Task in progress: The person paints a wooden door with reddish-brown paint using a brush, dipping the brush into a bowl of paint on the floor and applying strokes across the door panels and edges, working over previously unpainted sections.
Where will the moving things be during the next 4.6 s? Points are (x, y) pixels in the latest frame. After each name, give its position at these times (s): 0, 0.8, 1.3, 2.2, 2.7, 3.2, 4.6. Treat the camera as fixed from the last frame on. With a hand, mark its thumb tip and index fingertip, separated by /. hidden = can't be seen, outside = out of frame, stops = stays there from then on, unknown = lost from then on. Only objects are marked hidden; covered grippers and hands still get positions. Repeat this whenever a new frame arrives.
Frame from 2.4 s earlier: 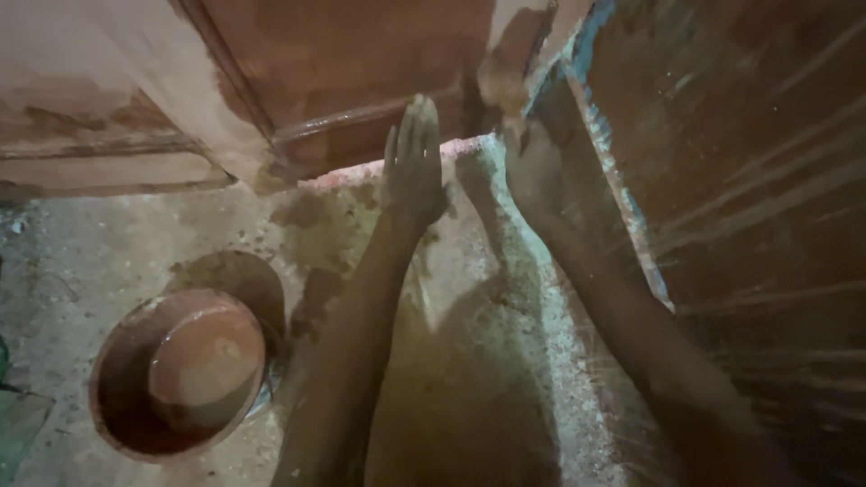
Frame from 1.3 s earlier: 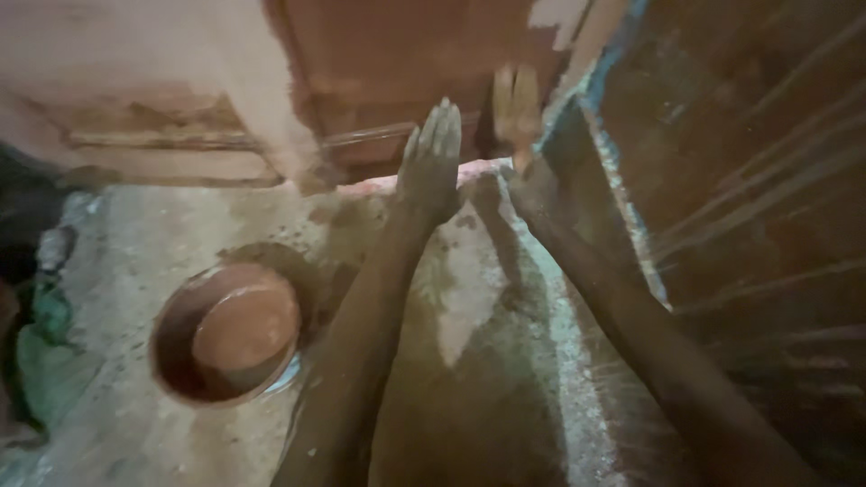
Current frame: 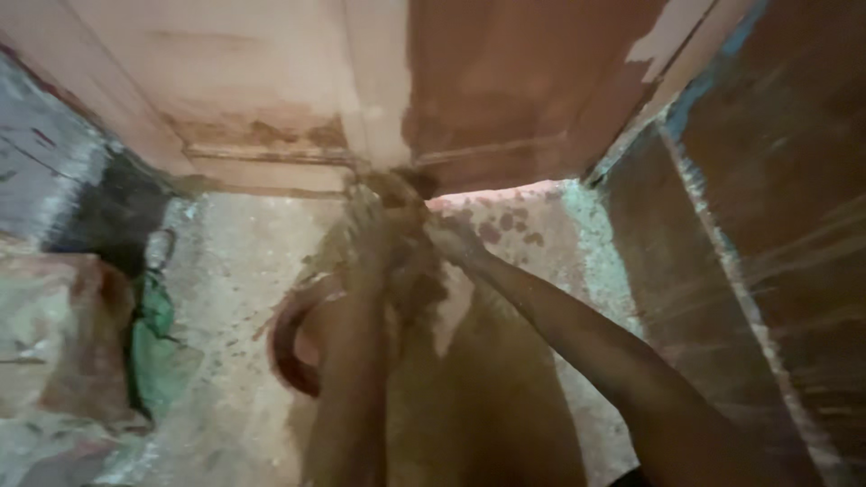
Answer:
wide wooden paintbrush: (403, 203) (422, 216) (434, 223) (434, 211) (468, 205) (484, 198) (470, 193)
left hand: (412, 238)/(385, 188) (435, 228)/(402, 192) (429, 246)/(409, 203) (417, 235)/(402, 193) (419, 234)/(401, 194) (435, 227)/(417, 189) (446, 211)/(431, 180)
right hand: (423, 223)/(425, 222) (432, 226)/(430, 220) (441, 232)/(442, 229) (440, 235)/(442, 237) (446, 237)/(445, 243) (464, 231)/(468, 239) (477, 218)/(483, 222)

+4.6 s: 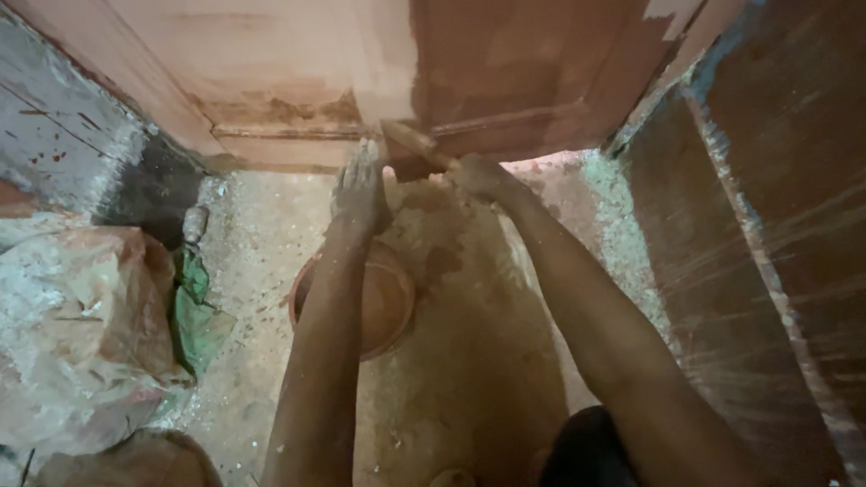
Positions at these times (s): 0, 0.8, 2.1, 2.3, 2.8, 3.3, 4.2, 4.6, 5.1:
wide wooden paintbrush: (426, 149) (365, 151) (568, 124) (590, 118) (367, 175) (586, 112) (428, 131) (599, 108) (357, 156)
left hand: (391, 170)/(371, 131) (355, 198)/(333, 149) (406, 177)/(385, 118) (410, 186)/(386, 125) (379, 197)/(322, 137) (404, 177)/(372, 133) (387, 190)/(342, 137) (398, 174)/(353, 124) (367, 184)/(330, 137)
right hand: (435, 178)/(447, 185) (372, 179)/(376, 179) (560, 164)/(563, 156) (570, 171)/(574, 148) (376, 194)/(377, 182) (582, 168)/(585, 157) (432, 167)/(438, 164) (579, 176)/(590, 159) (362, 191)/(375, 202)

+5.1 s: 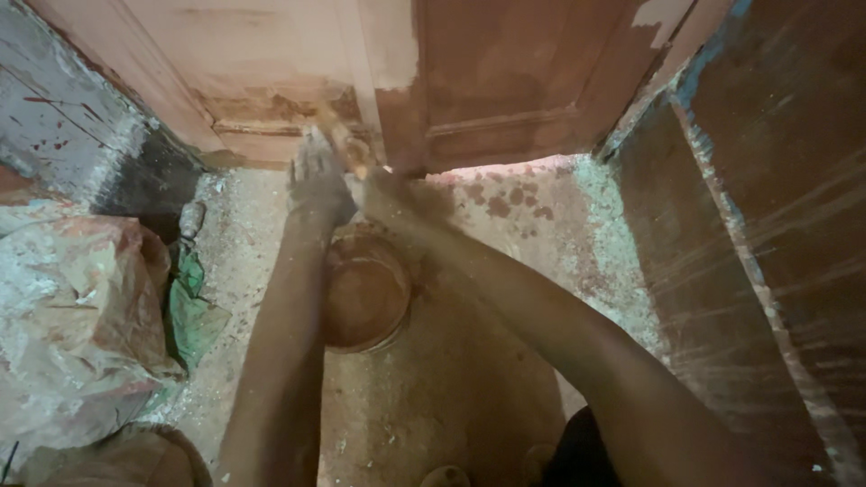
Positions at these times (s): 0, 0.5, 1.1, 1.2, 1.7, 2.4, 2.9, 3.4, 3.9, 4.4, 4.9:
wide wooden paintbrush: (349, 149) (410, 134) (406, 130) (407, 128) (406, 161) (405, 170) (492, 92) (524, 100) (404, 116) (594, 109) (368, 155)
left hand: (358, 177)/(322, 130) (370, 190)/(339, 128) (350, 192)/(332, 130) (358, 193)/(333, 130) (364, 177)/(350, 118) (372, 175)/(346, 114) (384, 160)/(345, 100) (397, 161)/(378, 101) (353, 192)/(312, 117) (391, 170)/(368, 103) (346, 189)/(313, 111)
right hand: (353, 184)/(366, 196) (422, 153)/(410, 188) (420, 150)/(409, 197) (419, 147)/(412, 195) (411, 158)/(401, 188) (401, 186)/(405, 204) (503, 128)/(516, 128) (518, 156)/(510, 145) (415, 167)/(412, 161) (583, 154)/(585, 162) (366, 175)/(367, 182)

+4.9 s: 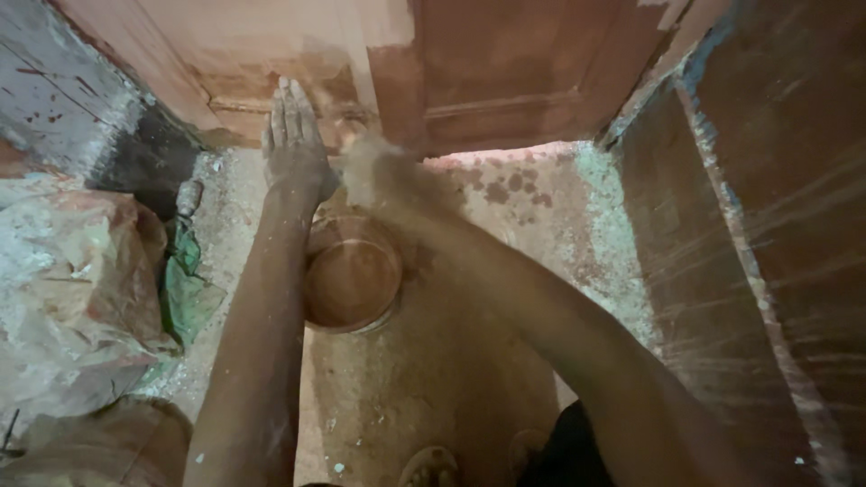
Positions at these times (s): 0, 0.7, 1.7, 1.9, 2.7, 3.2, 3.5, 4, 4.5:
wide wooden paintbrush: (348, 133) (484, 101) (414, 89) (424, 94) (453, 94) (369, 101) (551, 87) (447, 99) (421, 124)
left hand: (329, 168)/(293, 84) (372, 160)/(326, 87) (370, 155)/(340, 81) (375, 155)/(339, 84) (364, 156)/(325, 85) (347, 178)/(302, 106) (400, 150)/(377, 92) (379, 152)/(356, 84) (375, 157)/(339, 111)
right hand: (344, 153)/(347, 161) (481, 127)/(480, 139) (435, 133)/(443, 138) (425, 150)/(441, 145) (438, 125)/(445, 134) (379, 152)/(384, 120) (566, 156)/(574, 112) (430, 141)/(434, 143) (434, 156)/(437, 149)

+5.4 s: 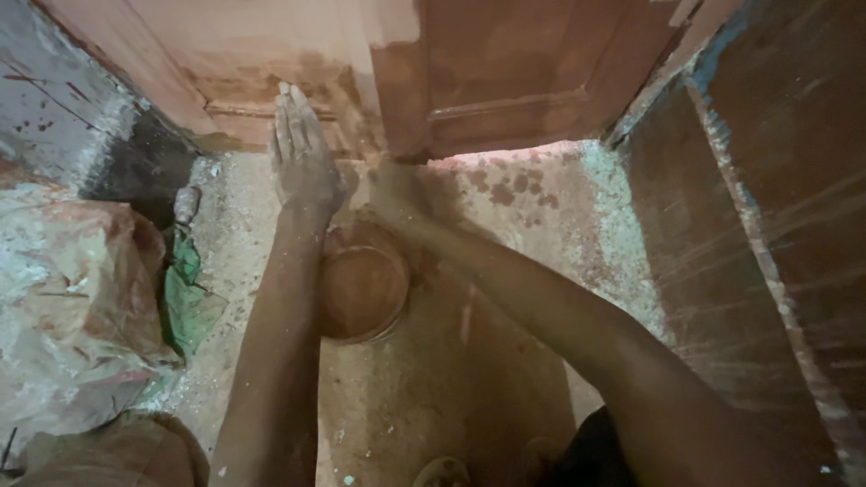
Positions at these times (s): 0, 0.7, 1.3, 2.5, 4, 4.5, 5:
wide wooden paintbrush: (359, 129) (483, 93) (446, 90) (497, 86) (391, 86) (401, 102) (346, 161)
left hand: (341, 168)/(293, 93) (352, 156)/(309, 78) (373, 154)/(337, 82) (375, 145)/(354, 72) (356, 144)/(328, 82) (363, 147)/(342, 82) (387, 149)/(385, 148)
right hand: (361, 173)/(373, 166) (461, 124)/(466, 126) (444, 139)/(446, 125) (482, 112)/(481, 111) (405, 166)/(406, 142) (408, 160)/(410, 118) (374, 178)/(372, 160)

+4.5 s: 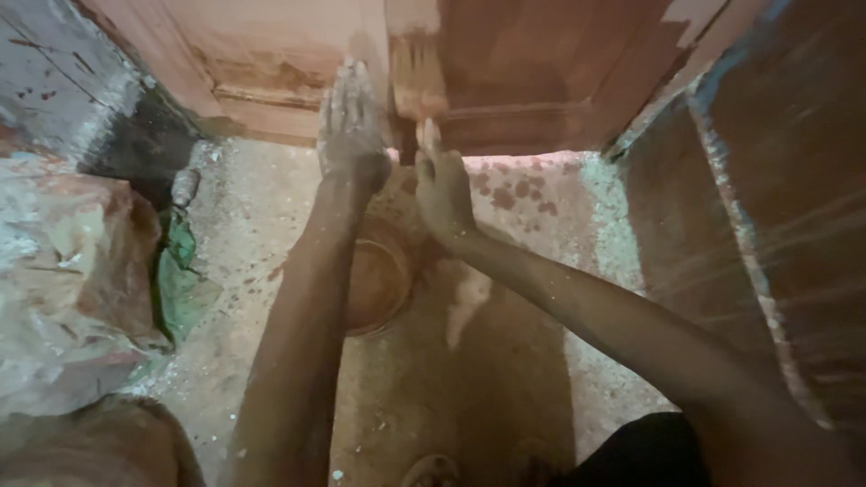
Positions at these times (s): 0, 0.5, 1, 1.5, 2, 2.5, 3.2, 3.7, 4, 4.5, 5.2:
wide wooden paintbrush: (421, 97) (364, 151) (363, 261) (366, 285) (380, 288) (376, 275) (438, 233) (446, 257) (472, 223) (518, 60) (657, 3)
left hand: (376, 140)/(361, 73) (402, 143)/(399, 143) (324, 206)/(320, 204) (335, 203)/(331, 201) (350, 210)/(344, 203) (364, 208)/(353, 200) (400, 167)/(367, 175) (395, 162)/(374, 167) (391, 156)/(368, 128) (454, 99)/(411, 26) (440, 127)/(405, 72)
right hand: (423, 157)/(429, 114) (392, 171)/(391, 153) (372, 252)/(369, 247) (363, 274)/(370, 268) (384, 289)/(375, 285) (369, 278)/(364, 276) (469, 166)/(463, 181) (481, 236)/(492, 242) (505, 215)/(497, 224) (557, 105)/(586, 85) (635, 23)/outside

